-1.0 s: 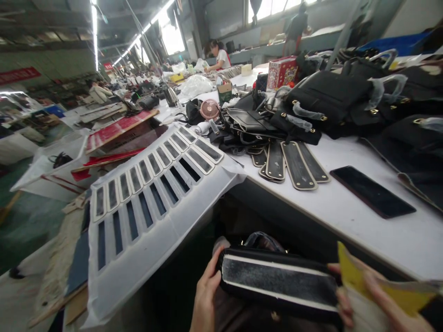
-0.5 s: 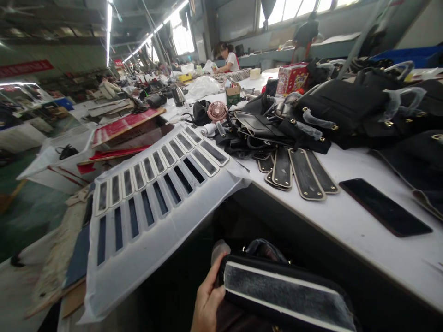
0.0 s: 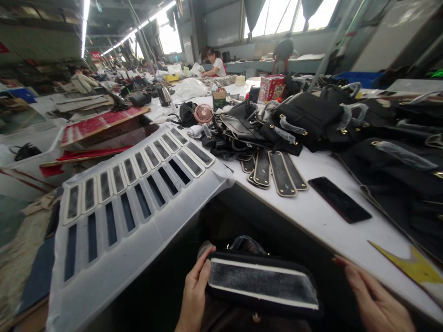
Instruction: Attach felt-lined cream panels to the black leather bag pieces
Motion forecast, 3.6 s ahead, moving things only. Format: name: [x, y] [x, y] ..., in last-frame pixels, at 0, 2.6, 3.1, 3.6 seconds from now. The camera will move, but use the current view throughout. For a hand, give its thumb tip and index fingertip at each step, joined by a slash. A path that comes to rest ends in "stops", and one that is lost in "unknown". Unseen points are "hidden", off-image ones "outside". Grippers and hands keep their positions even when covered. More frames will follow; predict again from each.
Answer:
black leather handbag: [262, 281] [270, 284] [272, 259] [272, 259]
black studded base panel: [281, 172] [349, 203] [276, 309] [264, 278]
left hand: [207, 262]/[212, 249] [219, 240]/[207, 213] unknown
right hand: [343, 269]/[331, 262] [385, 214]/[358, 212] [331, 321]/outside [315, 272]/[326, 299]

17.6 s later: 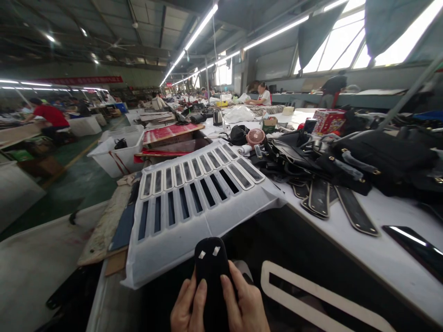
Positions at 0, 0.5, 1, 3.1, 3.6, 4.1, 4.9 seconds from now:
black leather handbag: [216, 295] [223, 294] [225, 298] [237, 290] [240, 294] [240, 277] [240, 296]
black studded base panel: [212, 288] [221, 290] [221, 297] hidden hidden hidden [230, 309]
right hand: [225, 278]/[216, 262] [235, 285]/[229, 267] unknown

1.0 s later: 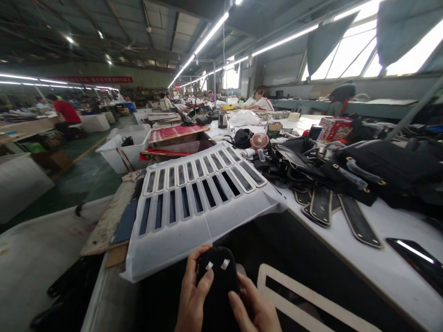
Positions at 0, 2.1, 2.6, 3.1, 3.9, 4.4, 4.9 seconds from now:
black leather handbag: [221, 293] [234, 287] [236, 291] [237, 275] [236, 294] [234, 293] [227, 293]
black studded base panel: [217, 291] hidden hidden hidden [225, 305] [223, 303] [228, 293]
left hand: [208, 267]/[208, 251] [217, 266]/[219, 260] [218, 264]/[220, 258] [208, 261]/[217, 255] [209, 261]/[216, 256] [212, 258]/[216, 253] [216, 273]/[212, 252]

